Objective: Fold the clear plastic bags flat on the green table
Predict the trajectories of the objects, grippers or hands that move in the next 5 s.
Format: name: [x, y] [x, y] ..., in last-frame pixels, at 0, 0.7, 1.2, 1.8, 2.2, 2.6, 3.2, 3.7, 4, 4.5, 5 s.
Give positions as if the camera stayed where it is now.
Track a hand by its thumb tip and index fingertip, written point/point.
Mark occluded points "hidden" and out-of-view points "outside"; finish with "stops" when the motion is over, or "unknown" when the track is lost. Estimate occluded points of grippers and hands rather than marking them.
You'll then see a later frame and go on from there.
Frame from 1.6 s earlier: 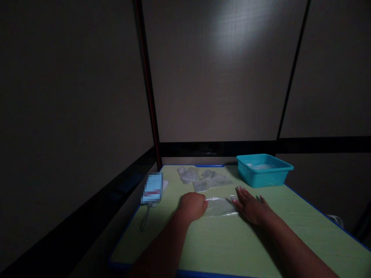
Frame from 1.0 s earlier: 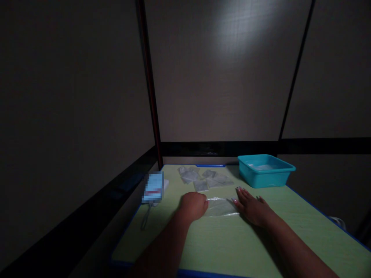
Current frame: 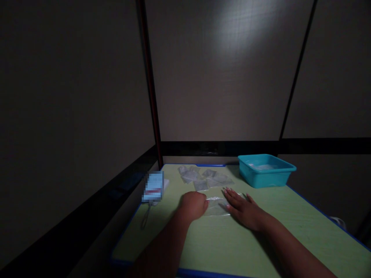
left hand: [207, 201]/[203, 204] [207, 201]/[203, 204] [207, 201]/[202, 204] [216, 207]/[216, 193] [218, 212]/[217, 195] [217, 212]/[216, 195] [217, 208]/[218, 192] [244, 247]/[245, 214] [245, 241]/[240, 208] [239, 231]/[238, 208] unknown
right hand: [227, 205]/[224, 191] [227, 205]/[222, 191] [237, 201]/[235, 190] [231, 202]/[229, 187] [231, 220]/[228, 203] [242, 219]/[241, 199] [251, 214]/[249, 200] [235, 193]/[236, 187] [233, 197]/[239, 194] [237, 197]/[237, 196] [244, 208]/[242, 205]

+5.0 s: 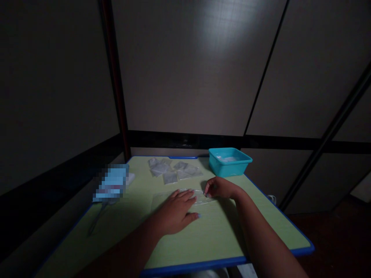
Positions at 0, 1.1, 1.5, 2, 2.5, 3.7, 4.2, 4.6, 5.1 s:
clear plastic bag: [185, 198] [188, 196] [188, 196] [190, 195] [190, 194] [194, 195] stops
right hand: [207, 198]/[206, 195] [202, 170]/[200, 181] [204, 169]/[203, 180] [194, 197]/[192, 182] [196, 200]/[195, 187] [204, 198]/[203, 186] [208, 198]/[209, 185] [202, 199]/[201, 187] [204, 194]/[206, 183]

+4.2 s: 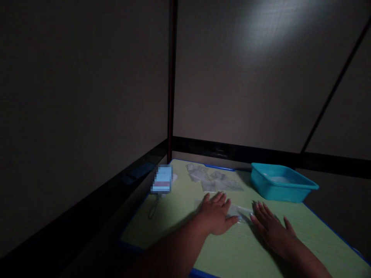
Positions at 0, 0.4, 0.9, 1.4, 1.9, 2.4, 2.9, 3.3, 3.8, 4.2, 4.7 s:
clear plastic bag: [235, 212] [234, 211] [236, 213] [235, 214] [235, 213] [233, 212] [223, 210] [220, 208] stops
right hand: [254, 219]/[253, 205] [247, 218]/[244, 204] [249, 212]/[250, 201] [243, 214]/[239, 200] [260, 211]/[257, 200] [238, 215]/[231, 199] [237, 214]/[232, 197] [225, 219]/[225, 197] [219, 216]/[220, 197] [219, 217]/[221, 197] unknown

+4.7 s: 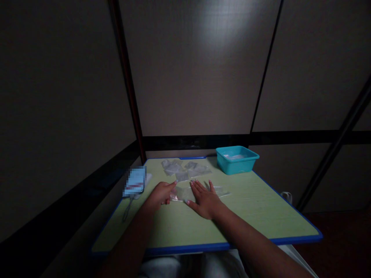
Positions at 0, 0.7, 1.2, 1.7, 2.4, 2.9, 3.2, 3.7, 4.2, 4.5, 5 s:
clear plastic bag: [191, 193] [190, 192] [195, 187] [201, 185] [203, 187] [211, 188] [210, 187] [212, 187] [214, 188] stops
left hand: [177, 181]/[176, 192] [179, 184]/[176, 191] [188, 176]/[186, 181] [198, 175]/[196, 179] [206, 198]/[196, 181] [210, 196]/[203, 180] [208, 196]/[202, 179] [207, 196]/[203, 180] [205, 198]/[206, 180] [206, 199]/[207, 181] [207, 198]/[209, 183]

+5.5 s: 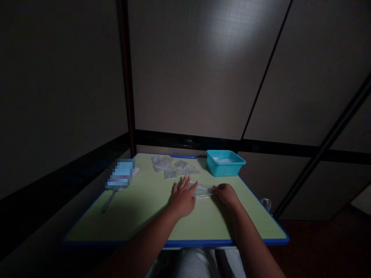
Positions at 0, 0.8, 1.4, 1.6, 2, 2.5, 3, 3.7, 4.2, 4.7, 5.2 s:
clear plastic bag: [201, 191] [201, 190] [197, 189] [196, 189] [198, 190] [194, 189] [194, 191] stops
left hand: [194, 198]/[198, 182] [194, 198]/[198, 185] [195, 197]/[197, 187] [195, 196]/[197, 186] [199, 196]/[203, 183] [208, 202]/[205, 188] [188, 188]/[189, 185] [191, 195]/[189, 182] [186, 189]/[188, 183] [191, 207]/[194, 199] [196, 208]/[196, 200]
right hand: [213, 190]/[215, 194] [215, 192]/[217, 193] [200, 190]/[199, 179] [199, 192]/[199, 182] [198, 194]/[199, 182] [198, 201]/[198, 183] [195, 197]/[199, 181] [195, 197]/[199, 181] unknown

